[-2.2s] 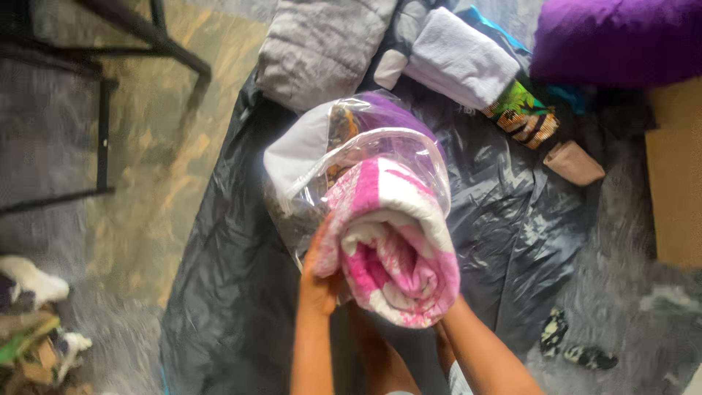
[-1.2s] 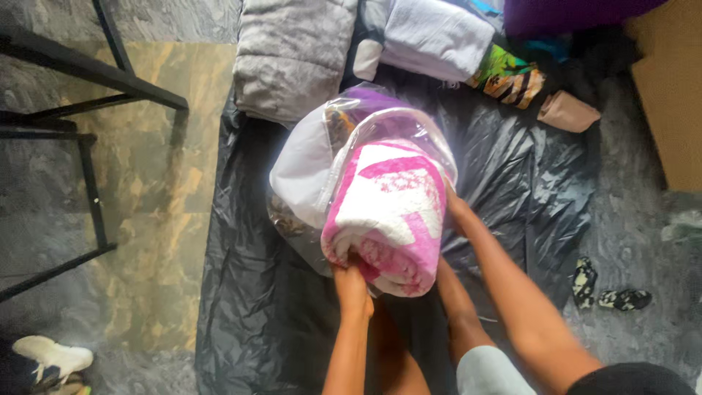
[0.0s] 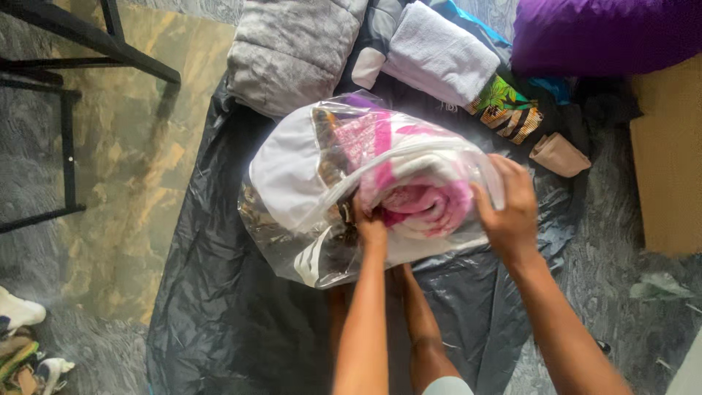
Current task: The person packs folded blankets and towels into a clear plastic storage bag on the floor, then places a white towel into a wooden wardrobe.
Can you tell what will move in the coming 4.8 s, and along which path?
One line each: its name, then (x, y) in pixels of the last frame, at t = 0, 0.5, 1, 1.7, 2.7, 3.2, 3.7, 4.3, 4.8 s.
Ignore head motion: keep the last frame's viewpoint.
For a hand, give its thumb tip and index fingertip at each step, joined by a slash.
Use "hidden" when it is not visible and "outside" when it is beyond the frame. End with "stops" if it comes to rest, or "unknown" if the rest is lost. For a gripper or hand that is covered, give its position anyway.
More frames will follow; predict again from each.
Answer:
pink and white quilt: (404, 178) (388, 180) (357, 178) (368, 188) (367, 187) (360, 190) (369, 195) (354, 191) (354, 191)
clear plastic storage bag: (362, 192) (364, 196) (355, 196) (342, 192) (348, 196) (350, 195) (352, 203) (338, 202) (340, 190)
left hand: (377, 206)/(363, 190) (361, 256)/(348, 253) (360, 249)/(357, 247) (348, 263)/(334, 245) (226, 122)/(221, 109) (270, 231)/(282, 228) (287, 232)/(302, 229) (288, 255)/(280, 253) (383, 262)/(377, 251)
right hand: (471, 193)/(488, 170) (369, 219)/(373, 204) (357, 230)/(359, 201) (362, 233)/(354, 207) (374, 209)/(362, 191) (369, 229)/(360, 188) (354, 226)/(344, 197) (377, 226)/(385, 211) (409, 248)/(416, 243)

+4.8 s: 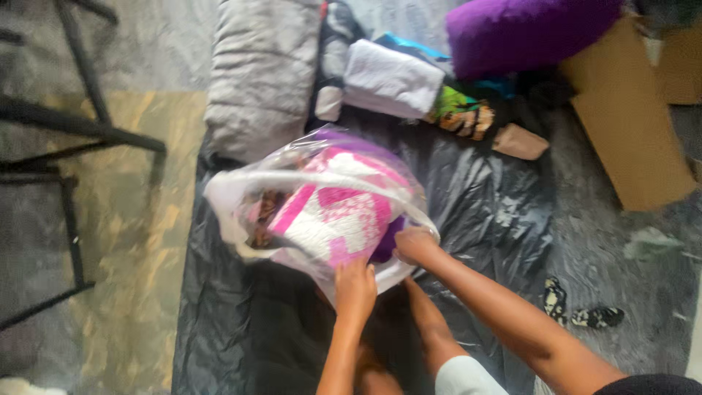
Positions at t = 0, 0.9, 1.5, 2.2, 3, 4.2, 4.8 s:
clear plastic storage bag: (327, 214) (321, 206) (328, 213) (307, 228) stops
purple blanket: (526, 33) (526, 33) (526, 33) (526, 33) (526, 25) (494, 43) (450, 61)
left hand: (371, 266)/(365, 257) (394, 297)/(381, 293) (413, 319)/(399, 304) (504, 219)/(496, 213) (540, 117)/(532, 118) (468, 133)/(461, 139) (400, 248)/(426, 226)
right hand: (399, 251)/(404, 246) (411, 271)/(411, 263) (426, 286)/(424, 272) (497, 210)/(490, 204) (548, 35)/outside (638, 15)/(634, 7) (564, 56)/(569, 48)

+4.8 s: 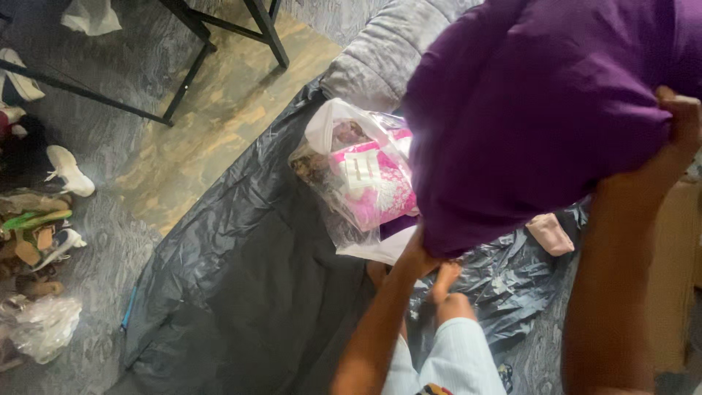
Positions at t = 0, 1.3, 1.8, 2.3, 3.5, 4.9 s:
clear plastic storage bag: (360, 181) (360, 181) (360, 181) (360, 181) (348, 162) (341, 170)
purple blanket: (537, 115) (469, 205) (460, 208) (486, 209) (437, 207) (419, 199)
left hand: (420, 211)/(446, 214) (398, 204)/(378, 190) (454, 234)/(444, 210) (487, 222)/(479, 207) (368, 193)/(369, 187) (323, 209)/(325, 196)
right hand: (614, 110)/(621, 115) (557, 195)/(528, 193) (479, 227)/(493, 228) (515, 237)/(530, 232) (437, 210)/(465, 206) (404, 207)/(431, 198)

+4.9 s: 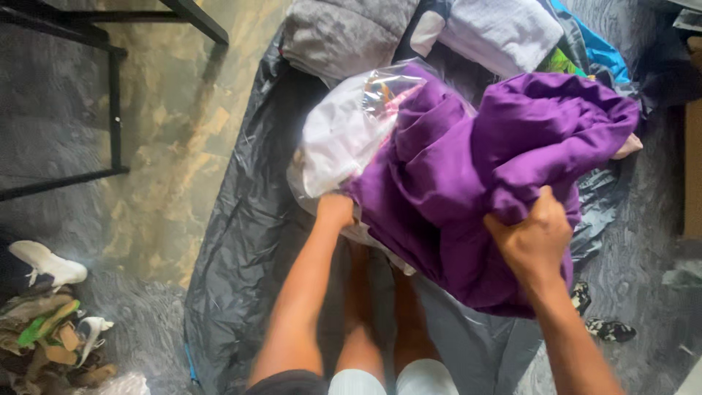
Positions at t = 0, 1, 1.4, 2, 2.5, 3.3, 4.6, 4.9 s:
clear plastic storage bag: (349, 154) (349, 164) (357, 151) (385, 148) (372, 157) (382, 176) (392, 182) (402, 180)
purple blanket: (488, 187) (423, 194) (425, 204) (417, 205) (423, 192) (390, 171) (403, 180) (418, 171)
left hand: (353, 217)/(348, 200) (310, 190)/(306, 185) (318, 153)/(313, 141) (303, 179)/(299, 172) (339, 226)/(340, 223) (336, 246)/(343, 247) (350, 244)/(352, 242) (366, 226)/(364, 223)
right hand: (485, 217)/(525, 197) (354, 215)/(348, 201) (358, 228)/(354, 217) (346, 144)/(351, 136) (354, 119)/(367, 115) (387, 205)/(426, 173) (371, 217)/(364, 182) (388, 210)/(390, 168)

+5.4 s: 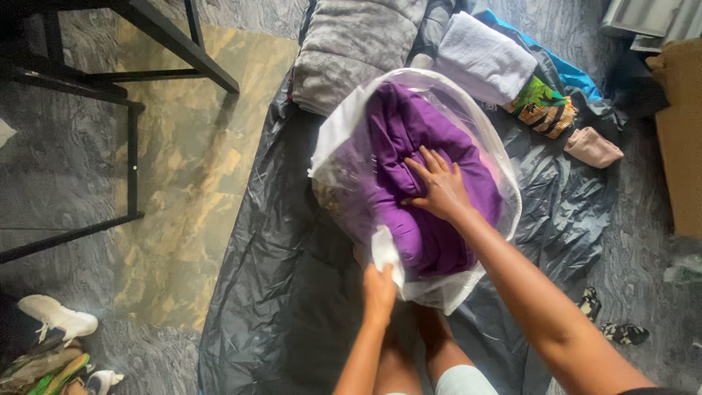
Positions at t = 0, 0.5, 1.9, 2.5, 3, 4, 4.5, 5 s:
pink and white quilt: (493, 170) (493, 170) (493, 170) (447, 171) (500, 195) (525, 200) stops
clear plastic storage bag: (415, 189) (410, 197) (407, 192) (399, 185) (427, 196) (446, 179) (424, 174) (423, 180)
purple blanket: (428, 181) (423, 188) (383, 174) (377, 178) (377, 178) (409, 184) (398, 184) (410, 167)
left hand: (391, 262)/(387, 262) (399, 269)/(375, 263) (386, 254)/(381, 261) (408, 223)/(389, 243) (404, 220)/(391, 237) (435, 260)/(426, 286) (418, 251)/(411, 277) (421, 218)/(414, 243)
right hand: (403, 205)/(406, 157) (450, 275)/(481, 244) (404, 251)/(399, 260) (441, 188)/(440, 193) (487, 209)/(503, 234) (418, 210)/(420, 186) (415, 202)/(427, 179) (464, 114)/(484, 81)

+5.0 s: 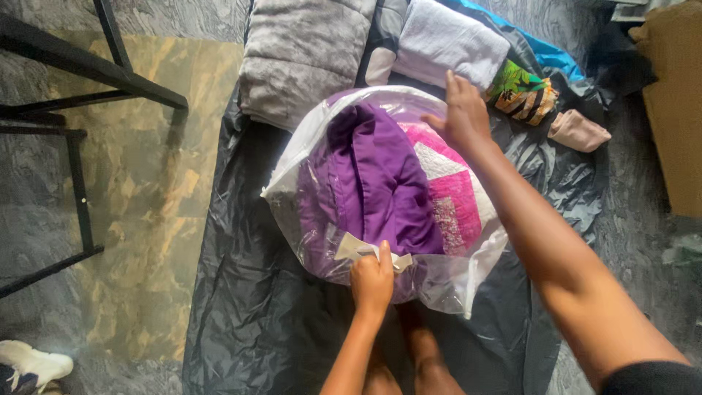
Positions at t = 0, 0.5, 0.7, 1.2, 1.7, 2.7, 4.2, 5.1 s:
clear plastic storage bag: (386, 200) (399, 223) (427, 209) (439, 223) (437, 204) (421, 191) (422, 213) (408, 190)
purple blanket: (371, 187) (371, 187) (371, 187) (404, 187) (382, 197) (389, 171) (388, 180) (388, 180)
left hand: (386, 245)/(382, 271) (339, 298)/(356, 306) (358, 243)/(353, 261) (433, 268)/(420, 290) (481, 302)/(461, 316) (401, 227)/(364, 197) (419, 259)/(404, 240) (361, 309)/(362, 305)
right hand: (427, 120)/(446, 81) (491, 171)/(487, 159) (529, 166)/(522, 165) (389, 239)/(382, 191) (386, 204)/(375, 160) (380, 179)/(387, 134) (492, 305)/(491, 296) (450, 266)/(446, 273)

